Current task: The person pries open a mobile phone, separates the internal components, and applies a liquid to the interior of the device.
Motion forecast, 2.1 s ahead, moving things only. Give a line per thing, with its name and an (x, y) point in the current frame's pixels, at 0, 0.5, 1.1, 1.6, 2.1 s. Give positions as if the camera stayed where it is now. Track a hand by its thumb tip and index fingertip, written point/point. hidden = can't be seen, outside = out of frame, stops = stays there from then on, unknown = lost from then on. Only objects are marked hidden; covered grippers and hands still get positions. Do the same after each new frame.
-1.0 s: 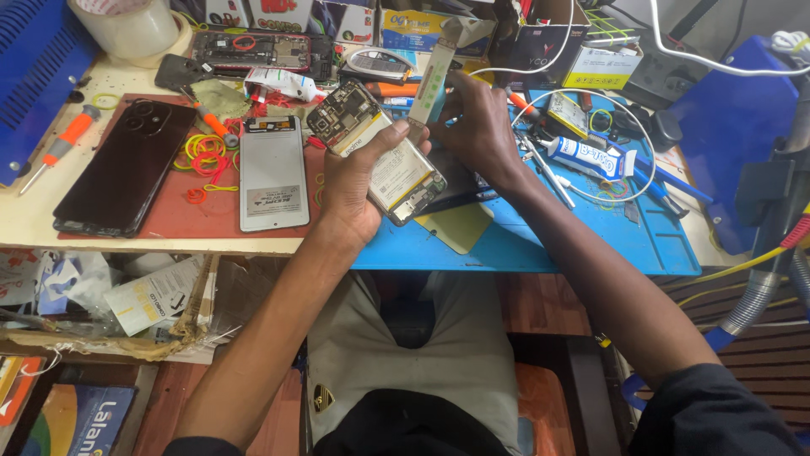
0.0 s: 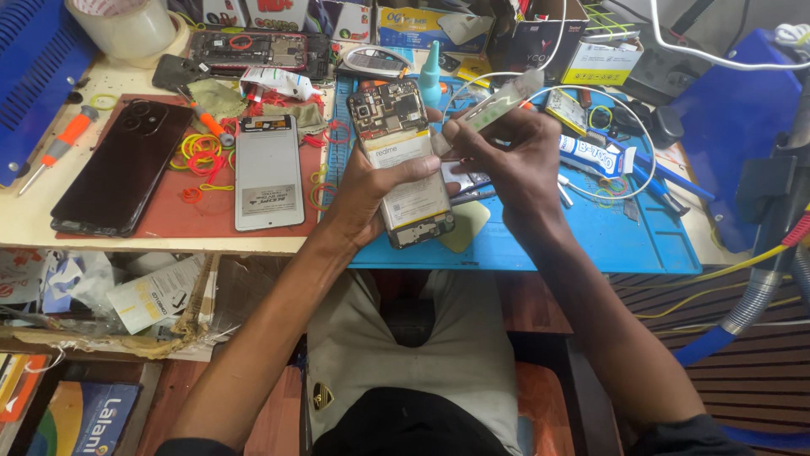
opened smartphone with exposed circuit board: (401, 162) (404, 165) (416, 165) (430, 162) (432, 161)
flat metal pry tool with green markings: (489, 111) (485, 125) (500, 117) (502, 98) (500, 93)
left hand: (434, 164)/(435, 118) (440, 157)/(443, 124) (445, 151)/(412, 98) (448, 166)/(435, 101) (442, 163)/(440, 95)

